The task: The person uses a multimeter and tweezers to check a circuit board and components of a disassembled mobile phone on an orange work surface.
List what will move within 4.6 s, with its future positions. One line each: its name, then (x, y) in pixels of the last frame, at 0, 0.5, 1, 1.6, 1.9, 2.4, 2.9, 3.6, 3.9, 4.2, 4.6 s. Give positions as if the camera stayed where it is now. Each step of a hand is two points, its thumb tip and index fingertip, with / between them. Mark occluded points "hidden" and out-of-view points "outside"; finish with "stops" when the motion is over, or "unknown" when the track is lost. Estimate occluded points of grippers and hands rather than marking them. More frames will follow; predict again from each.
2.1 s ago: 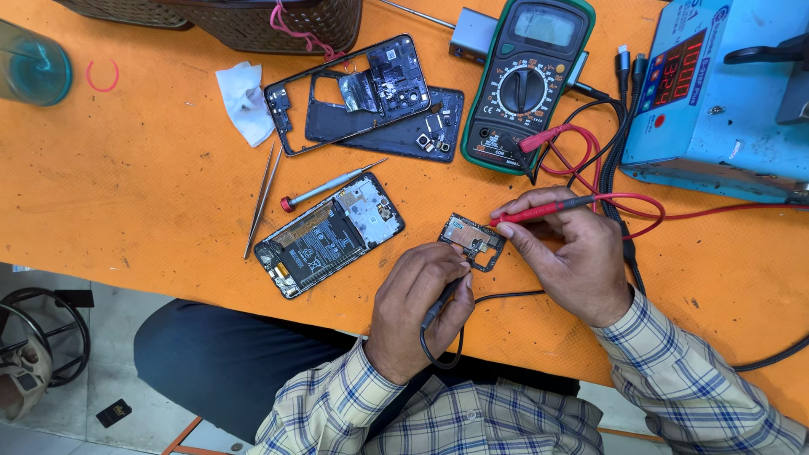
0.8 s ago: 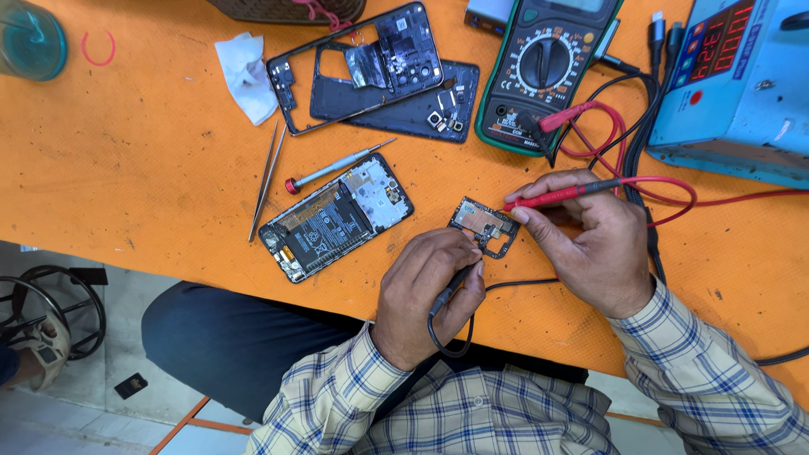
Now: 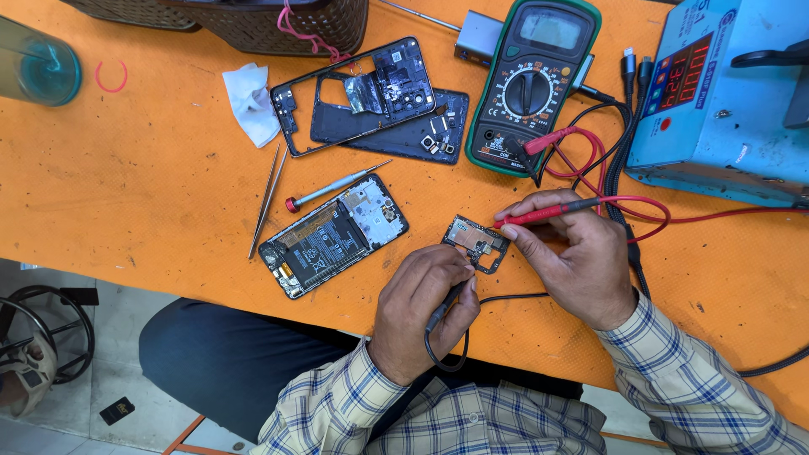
red multimeter probe: (545, 214) (546, 214) (544, 214) (543, 212) (543, 213) (546, 213) (544, 213) (547, 213) (546, 212) (554, 212) (576, 213)
black multimeter probe: (449, 300) (428, 298) (438, 305) (443, 298) (444, 299) (442, 299) (443, 300) (447, 300) (440, 304) (413, 288) (454, 244)
left hand: (472, 284)/(464, 272) (455, 278)/(444, 269) (466, 284)/(460, 271) (465, 280)/(460, 266) (468, 280)/(459, 270) (468, 280)/(460, 264) (470, 281)/(462, 267) (470, 281)/(463, 266) (468, 283)/(461, 269) (453, 289)/(447, 262) (510, 274)/(468, 228)
right hand: (511, 230)/(516, 213) (511, 232)/(516, 215) (509, 232)/(516, 213) (510, 229)/(515, 211) (509, 231)/(514, 213) (509, 230)/(517, 213) (510, 230)/(514, 214) (510, 230)/(515, 212) (510, 229)/(517, 212) (515, 229)/(520, 212) (533, 223)/(550, 203)

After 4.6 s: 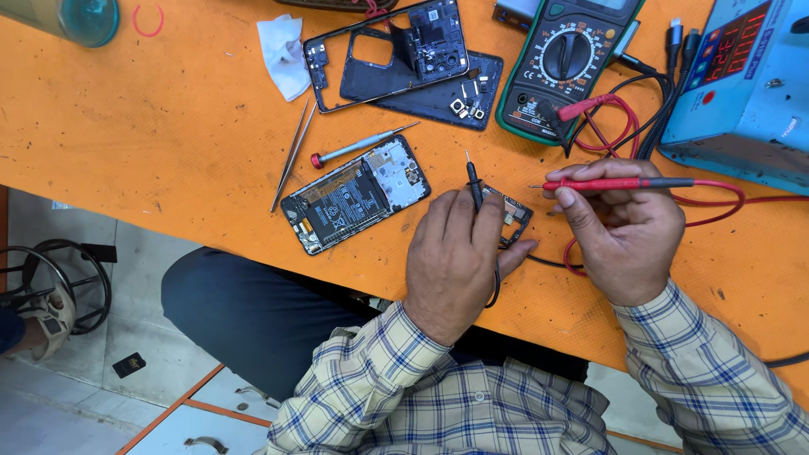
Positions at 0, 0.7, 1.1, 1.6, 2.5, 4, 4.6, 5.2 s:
small phone circuit board: (506, 215) (459, 209) (474, 211) (492, 213) (483, 215) stops
red multimeter probe: (609, 185) (614, 193) (615, 188) (615, 188) (600, 194) (607, 214) (598, 221) (596, 215)
black multimeter probe: (479, 209) (416, 198) (509, 186) (461, 202) (423, 237) (415, 244) (427, 256) (436, 265)
left hand: (534, 243)/(495, 192) (453, 189)/(449, 179) (505, 217)/(508, 208) (484, 245)/(481, 201) (467, 274)/(454, 193) (434, 240)/(423, 216) (450, 240)/(435, 222) (465, 249)/(448, 243)
right hand: (563, 193)/(583, 173) (570, 200)/(582, 181) (572, 192)/(587, 177) (572, 194)/(589, 177) (558, 207)/(571, 190) (562, 221)/(580, 210) (552, 223)/(562, 208) (554, 226)/(560, 207)

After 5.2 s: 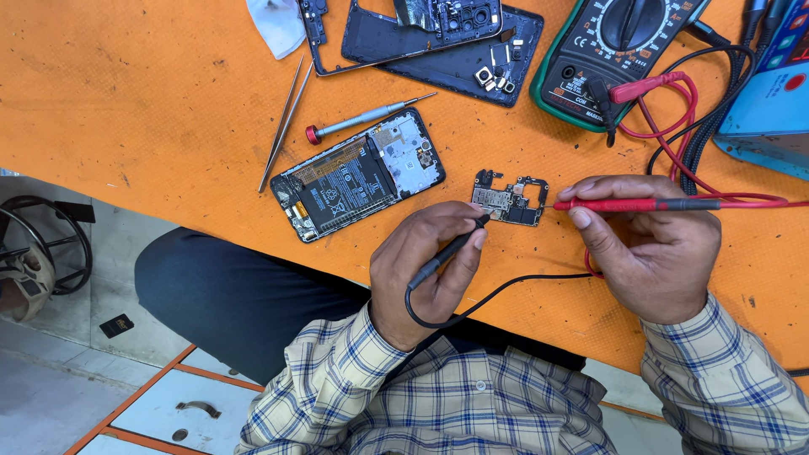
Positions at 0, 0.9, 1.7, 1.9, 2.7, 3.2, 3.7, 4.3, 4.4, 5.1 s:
small phone circuit board: (509, 200) (516, 200) (518, 184) (519, 198) (520, 208) (511, 198) (511, 179) (504, 177) (505, 177) (505, 190)
red multimeter probe: (632, 205) (643, 216) (601, 232) (581, 202) (611, 191) (639, 205) (631, 213) (617, 233) hidden hidden
black multimeter probe: (447, 252) (475, 218) (527, 228) (491, 207) (477, 207) (470, 191) (443, 193) (449, 186) (449, 185) (449, 207)
left hand: (481, 235)/(463, 228) (529, 238)/(515, 206) (541, 240)/(559, 222) (527, 238)/(519, 199) (516, 241)/(510, 191) (476, 207)/(511, 182) (467, 174)/(514, 161) (470, 181)/(512, 149) (473, 182)/(512, 151) (477, 192)/(504, 161)
right hand: (580, 212)/(590, 193) (587, 211)/(592, 194) (590, 250)/(618, 218) (590, 214)/(591, 189) (614, 196)/(610, 172) (615, 207)/(625, 188) (589, 207)/(596, 193) (569, 222)/(579, 210) (562, 219)/(577, 213) (533, 237)/(548, 234)

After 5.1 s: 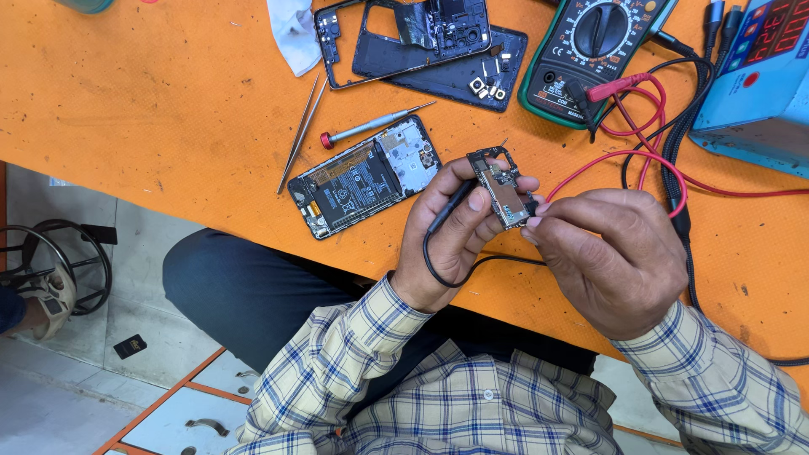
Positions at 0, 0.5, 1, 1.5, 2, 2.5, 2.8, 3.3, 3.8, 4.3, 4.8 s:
small phone circuit board: (502, 188) (500, 189) (501, 191) (502, 192) (505, 194) (502, 196) (503, 196) (505, 195) (512, 198) (520, 195) (523, 192)
black multimeter probe: (451, 206) (452, 206) (452, 207) (452, 208) (454, 209) (454, 209) (454, 209) (456, 208) (458, 212) (438, 248) (455, 243)
left hand: (476, 190)/(501, 164) (477, 193)/(498, 168) (481, 193)/(495, 174) (484, 193)/(495, 178) (487, 195)/(498, 179) (487, 197)/(498, 183) (489, 196)/(499, 183) (489, 198)/(498, 184) (497, 202)/(504, 192) (443, 256)/(464, 212) (472, 227)/(459, 215)
right hand: (529, 230)/(542, 224) (532, 228)/(543, 218) (533, 217)/(547, 210) (540, 213)/(553, 209) (545, 214)/(557, 212) (538, 219)/(556, 204) (541, 220)/(555, 200) (544, 216)/(557, 203) (554, 213)/(562, 201) (562, 203)/(571, 189) (565, 198)/(567, 188)

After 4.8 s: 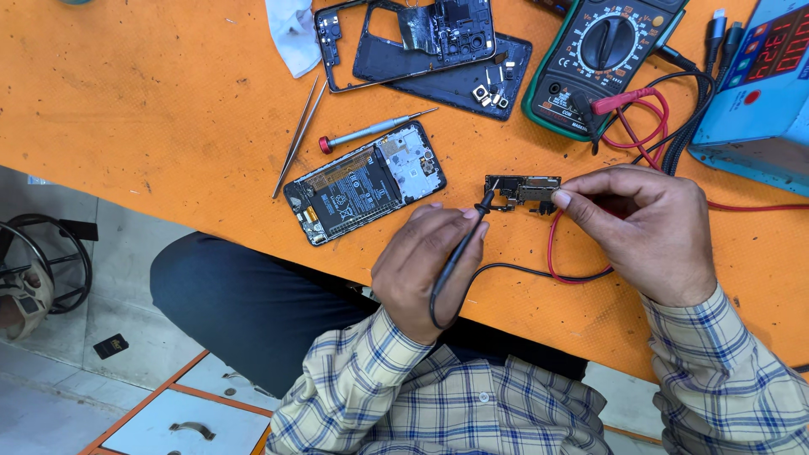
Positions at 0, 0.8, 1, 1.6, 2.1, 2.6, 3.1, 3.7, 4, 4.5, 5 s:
red multimeter probe: (613, 206) (613, 212) (612, 214) (608, 215) stops
black multimeter probe: (461, 245) (468, 256) (466, 256) (471, 252) (471, 251) (464, 252) (474, 243) (490, 246) (497, 239) stops
left hand: (479, 229)/(467, 218) (495, 243)/(478, 233) (491, 239)/(473, 228) (495, 237)/(479, 227) (494, 236)/(479, 226) (493, 235)/(472, 230) (501, 229)/(487, 218) (516, 232)/(507, 219) (523, 228)/(513, 216) stops

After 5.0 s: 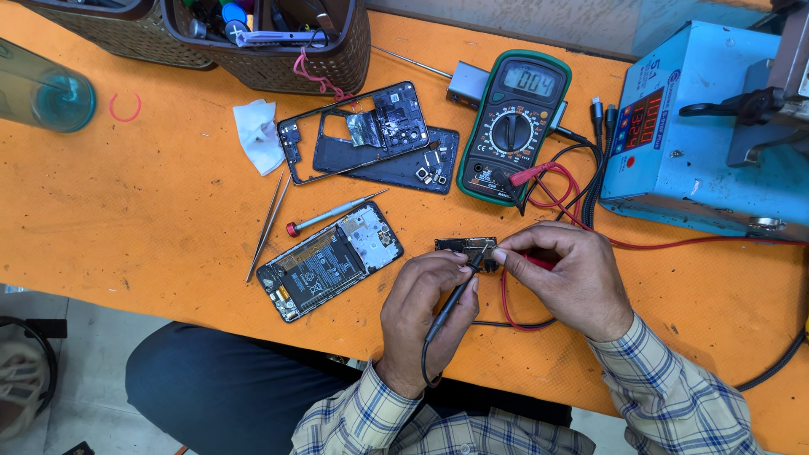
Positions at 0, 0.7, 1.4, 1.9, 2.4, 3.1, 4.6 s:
black multimeter probe: (453, 300) (397, 315) stops
left hand: (475, 283)/(463, 275) (416, 293)/(402, 293) (418, 292)/(404, 288) stops

